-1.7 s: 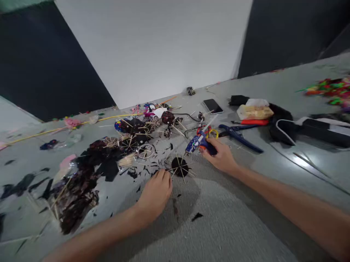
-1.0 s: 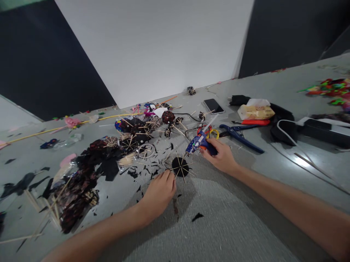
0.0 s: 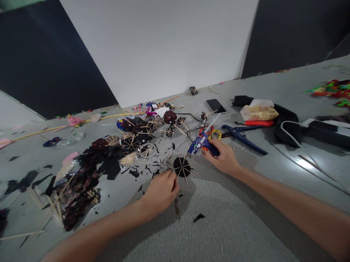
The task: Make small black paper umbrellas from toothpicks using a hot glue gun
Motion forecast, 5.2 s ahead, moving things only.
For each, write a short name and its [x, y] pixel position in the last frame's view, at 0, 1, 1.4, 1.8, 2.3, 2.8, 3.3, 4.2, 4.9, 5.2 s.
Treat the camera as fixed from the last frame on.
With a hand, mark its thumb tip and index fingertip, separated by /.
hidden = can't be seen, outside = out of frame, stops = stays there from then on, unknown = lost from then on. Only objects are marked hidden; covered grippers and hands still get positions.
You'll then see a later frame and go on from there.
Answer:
wooden toothpick: hidden hidden hidden hidden hidden hidden hidden hidden [152, 154] [167, 158]
left hand: [176, 181]/[176, 183] [177, 177]/[182, 171] [177, 178]/[182, 172] [178, 178]/[182, 171] [179, 179]/[182, 169] [179, 179]/[183, 171] [172, 170]/[180, 168] [140, 163]/[141, 165] [145, 159]/[152, 160] [162, 162]/[167, 162]

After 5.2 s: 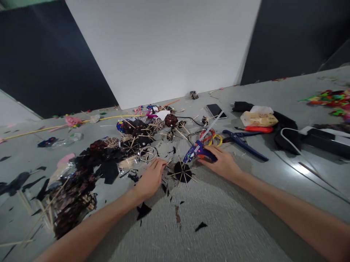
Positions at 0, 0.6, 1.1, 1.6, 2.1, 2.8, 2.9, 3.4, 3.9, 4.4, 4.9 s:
blue hot glue gun: [197, 150] [196, 152] [196, 153] [196, 155] [195, 156] [196, 159] [196, 159] [196, 159] [200, 151] [200, 150] [198, 154]
wooden toothpick: [168, 162] [168, 161] [168, 161] [162, 146] hidden hidden hidden hidden hidden [171, 159] [171, 158]
left hand: [163, 166]/[168, 167] [163, 165]/[166, 166] [163, 165]/[166, 166] [164, 150]/[163, 154] [204, 123]/[196, 139] [212, 137]/[203, 148] [211, 137]/[202, 148] [208, 138]/[202, 148] unknown
right hand: [199, 159]/[201, 148] [202, 159]/[200, 151] [203, 159]/[200, 150] [202, 162]/[201, 152] [200, 169]/[198, 152] [206, 160]/[197, 150] [206, 160]/[198, 150] [206, 160]/[198, 150] [208, 157]/[204, 151] [202, 159]/[203, 152] [204, 160]/[201, 154]

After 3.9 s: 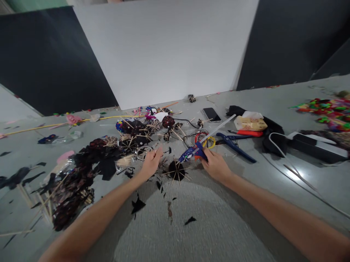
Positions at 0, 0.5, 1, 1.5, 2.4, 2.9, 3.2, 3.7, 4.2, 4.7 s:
blue hot glue gun: [194, 151] [194, 151] [192, 154] [191, 156] [190, 156] [190, 156] [189, 156] [188, 154] [186, 154] [185, 153]
right hand: [201, 157]/[198, 152] [195, 159]/[197, 152] [197, 160]/[195, 154] [196, 161]/[193, 153] [196, 160]/[193, 153] [196, 160]/[193, 154] [196, 160]/[193, 154] [195, 160]/[191, 154] [193, 159]/[189, 153] [191, 158]/[187, 152]

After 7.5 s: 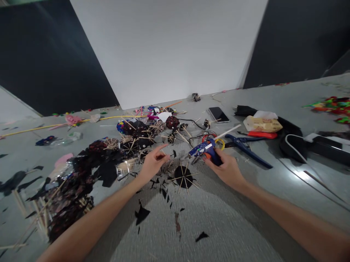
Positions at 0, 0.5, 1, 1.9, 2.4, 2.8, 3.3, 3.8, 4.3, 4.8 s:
wooden toothpick: [164, 154] [168, 158] [176, 167] [179, 167] stops
left hand: [170, 156]/[168, 145] [172, 160]/[173, 153] [181, 170]/[180, 158] [181, 169]/[179, 158] [180, 170]/[180, 159] [180, 169]/[179, 159] [179, 168]/[180, 160] [174, 164]/[178, 158] [175, 165]/[180, 160] [175, 165]/[182, 163]

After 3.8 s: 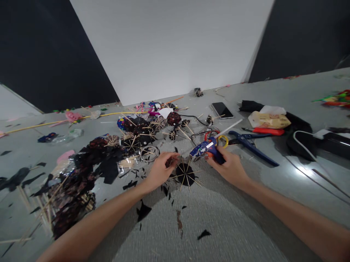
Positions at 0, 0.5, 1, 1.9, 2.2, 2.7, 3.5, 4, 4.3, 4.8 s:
left hand: [176, 161]/[180, 156] [177, 163]/[182, 158] [177, 163]/[184, 160] [177, 164]/[184, 161] [177, 163]/[184, 161] [177, 163]/[184, 160] [175, 157]/[175, 158] [170, 153]/[171, 165] [170, 153]/[173, 162] [169, 155]/[177, 154]

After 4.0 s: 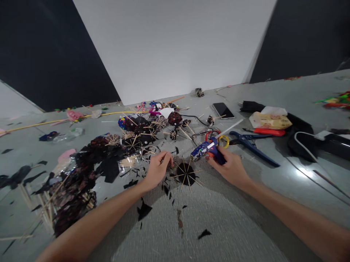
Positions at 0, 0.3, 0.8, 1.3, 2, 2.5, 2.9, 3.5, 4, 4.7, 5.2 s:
left hand: [171, 153]/[172, 165] [171, 153]/[174, 162] [169, 154]/[178, 154] [183, 166]/[184, 164] [188, 167]/[188, 166] [188, 166]/[188, 167] [183, 160]/[184, 162] [156, 137]/[157, 141] [138, 123]/[137, 128] [63, 115]/[58, 114] unknown

